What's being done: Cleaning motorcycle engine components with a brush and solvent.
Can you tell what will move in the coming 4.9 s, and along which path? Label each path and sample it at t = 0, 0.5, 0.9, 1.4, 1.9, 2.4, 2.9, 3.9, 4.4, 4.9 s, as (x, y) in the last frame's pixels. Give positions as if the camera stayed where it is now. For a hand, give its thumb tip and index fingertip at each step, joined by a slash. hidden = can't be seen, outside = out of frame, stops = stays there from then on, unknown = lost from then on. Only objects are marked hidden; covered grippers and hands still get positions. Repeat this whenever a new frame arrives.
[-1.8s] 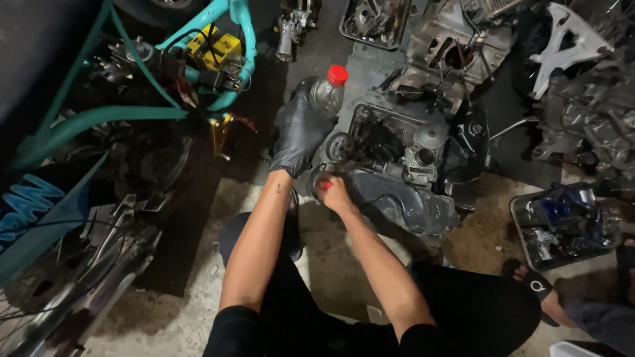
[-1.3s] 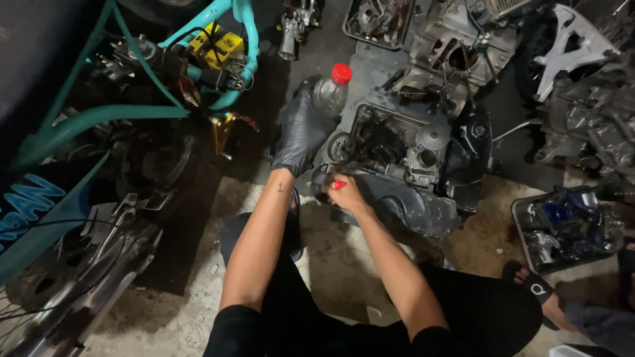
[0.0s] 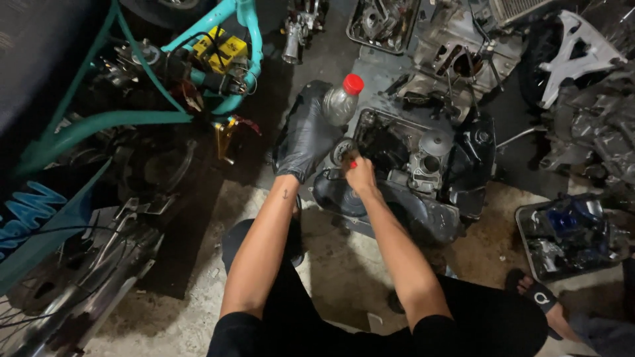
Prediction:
clear plastic bottle with red cap: (337, 108) (340, 104) (343, 102) (347, 104) (348, 104) (349, 103) (350, 106) (351, 107) (349, 121) (333, 128)
wooden paintbrush with red tip: (349, 161) (348, 157) (349, 159) (348, 159) (353, 157) (364, 159) (374, 160) (383, 162) (413, 147) (422, 150)
left hand: (349, 112)/(329, 90) (347, 112)/(328, 90) (348, 113)/(328, 90) (350, 113)/(331, 89) (352, 118)/(331, 93) (354, 119)/(333, 92) (356, 121)/(335, 92) (353, 129)/(343, 103) (352, 128)/(349, 112) (355, 111)/(356, 107)
right hand: (348, 170)/(351, 165) (343, 163)/(345, 165) (341, 164)/(339, 171) (343, 165)/(347, 165) (346, 159)/(350, 157) (361, 164)/(362, 163) (369, 162)/(371, 162) (376, 165)/(375, 161) (423, 144)/(417, 143) (432, 147)/(426, 145)

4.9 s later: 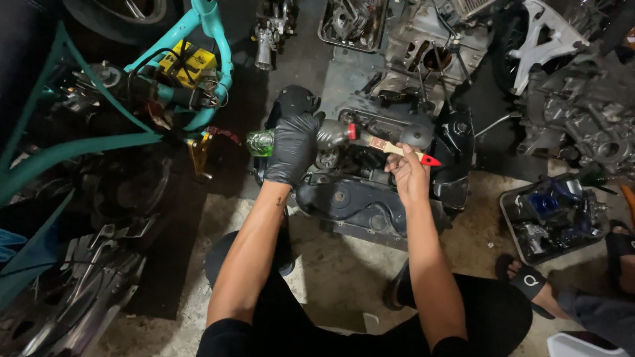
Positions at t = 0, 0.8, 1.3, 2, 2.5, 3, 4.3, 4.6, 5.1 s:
clear plastic bottle with red cap: (302, 138) (300, 136) (300, 135) (310, 112) (294, 101) (297, 100) stops
wooden paintbrush with red tip: (396, 150) (393, 150) (393, 150) (376, 162) (348, 175) (339, 173) (336, 169) stops
left hand: (322, 118)/(323, 115) (326, 121)/(322, 123) (326, 119)/(318, 125) (326, 119)/(309, 99) (310, 117)/(294, 99) (309, 112)/(292, 97) (308, 112)/(289, 86) (313, 110)/(290, 85) (312, 109)/(295, 94)
right hand: (405, 146)/(399, 144) (402, 147)/(397, 144) (401, 148)/(396, 146) (377, 160)/(375, 156) (343, 180)/(340, 176) (334, 178)/(333, 174) (335, 175)/(340, 172) (331, 171)/(334, 168) (330, 173)/(335, 171)

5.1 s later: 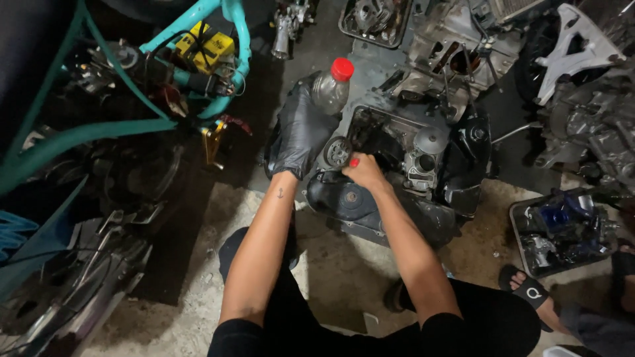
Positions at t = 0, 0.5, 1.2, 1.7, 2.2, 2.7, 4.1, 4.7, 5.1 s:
clear plastic bottle with red cap: (327, 97) (333, 98) (332, 99) (334, 99) (336, 100) (334, 103) (341, 102) stops
wooden paintbrush with red tip: (350, 166) (346, 163) (335, 163) (332, 166) (333, 168) (343, 169) (375, 171) (372, 172) (368, 171)
left hand: (339, 108)/(321, 90) (343, 109)/(326, 90) (341, 112)/(323, 91) (346, 112)/(325, 89) (346, 108)/(325, 88) (345, 111)/(328, 92) (346, 122)/(326, 78) (343, 122)/(325, 80) (352, 125)/(330, 96)
right hand: (344, 172)/(348, 170) (336, 171)/(343, 172) (328, 169)/(337, 173) (328, 169)/(330, 171) (327, 172)/(328, 167) (337, 178)/(342, 177) (371, 178)/(373, 175) (364, 179)/(366, 176) (365, 178)/(369, 176)

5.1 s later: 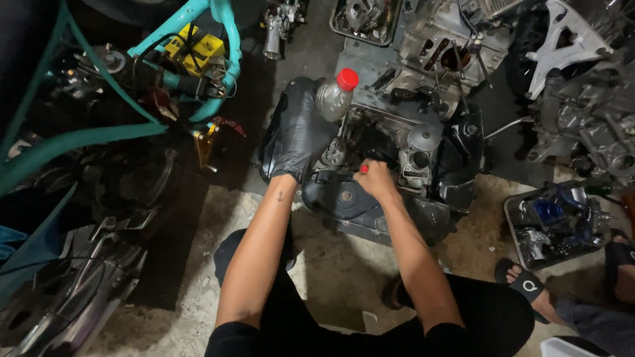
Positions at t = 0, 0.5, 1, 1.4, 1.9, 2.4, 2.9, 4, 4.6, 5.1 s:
wooden paintbrush with red tip: (361, 171) (359, 174) (365, 173) (358, 179) (399, 168) (371, 153) (369, 151) (365, 154) (365, 159) (370, 158)
left hand: (343, 125)/(320, 96) (336, 123)/(313, 92) (338, 122)/(319, 94) (346, 118)/(323, 81) (349, 120)/(321, 75) (342, 120)/(324, 101) (344, 120)/(329, 99) (345, 118)/(327, 87) (344, 119)/(326, 91) (352, 118)/(328, 81)
right hand: (358, 177)/(362, 175) (355, 177)/(358, 175) (360, 179)/(363, 176) (351, 182)/(351, 177) (388, 170)/(391, 168) (368, 157)/(374, 153) (364, 160)/(374, 163) stops

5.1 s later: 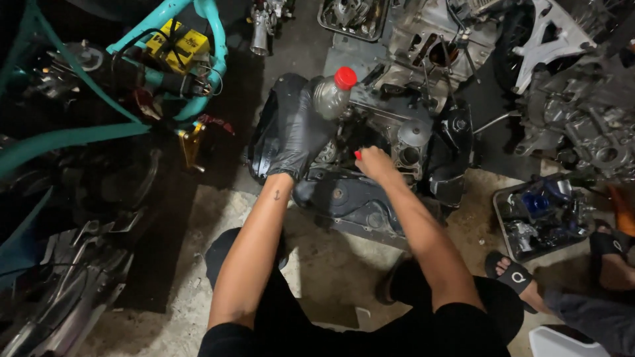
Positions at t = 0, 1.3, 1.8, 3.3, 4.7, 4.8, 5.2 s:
clear plastic bottle with red cap: (329, 101) (329, 100) (329, 101) (322, 108) (344, 113) (344, 112) (338, 111)
wooden paintbrush with red tip: (360, 155) (358, 155) (359, 156) (389, 150) (424, 179) (413, 176) (364, 164)
left hand: (340, 115)/(314, 77) (341, 115)/(318, 88) (335, 112)/(319, 86) (339, 113)/(302, 72) (347, 123)/(330, 88) (345, 125)/(328, 91) (339, 123)/(322, 94)
right hand: (357, 160)/(364, 164) (355, 164)/(362, 165) (356, 162)/(364, 165) (381, 154)/(387, 160) (421, 173)/(419, 172) (411, 175)/(409, 171) (357, 161)/(358, 158)

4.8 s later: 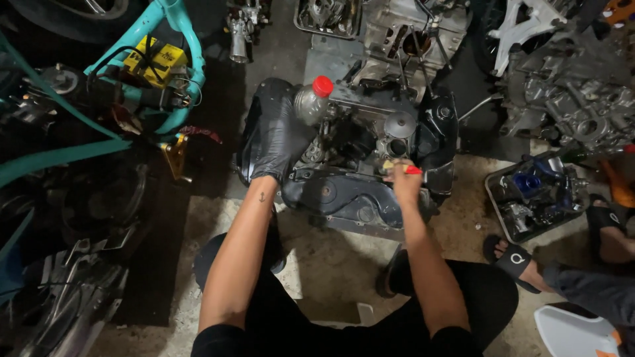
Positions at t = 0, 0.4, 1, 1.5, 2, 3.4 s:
clear plastic bottle with red cap: (309, 108) (304, 108) (299, 105) (288, 110) (198, 141) (214, 247)
wooden paintbrush with red tip: (396, 167) (346, 159) (326, 162) (353, 170) (362, 183) (373, 191)
left hand: (311, 120)/(291, 88) (307, 119)/(287, 93) (303, 116)/(284, 97) (302, 123)/(281, 101) (231, 134)/(189, 113) (228, 227)/(208, 235)
right hand: (394, 165)/(391, 162) (338, 157)/(340, 153) (325, 165)/(326, 169) (352, 167)/(351, 166) (363, 180)/(362, 179) (371, 188)/(371, 187)

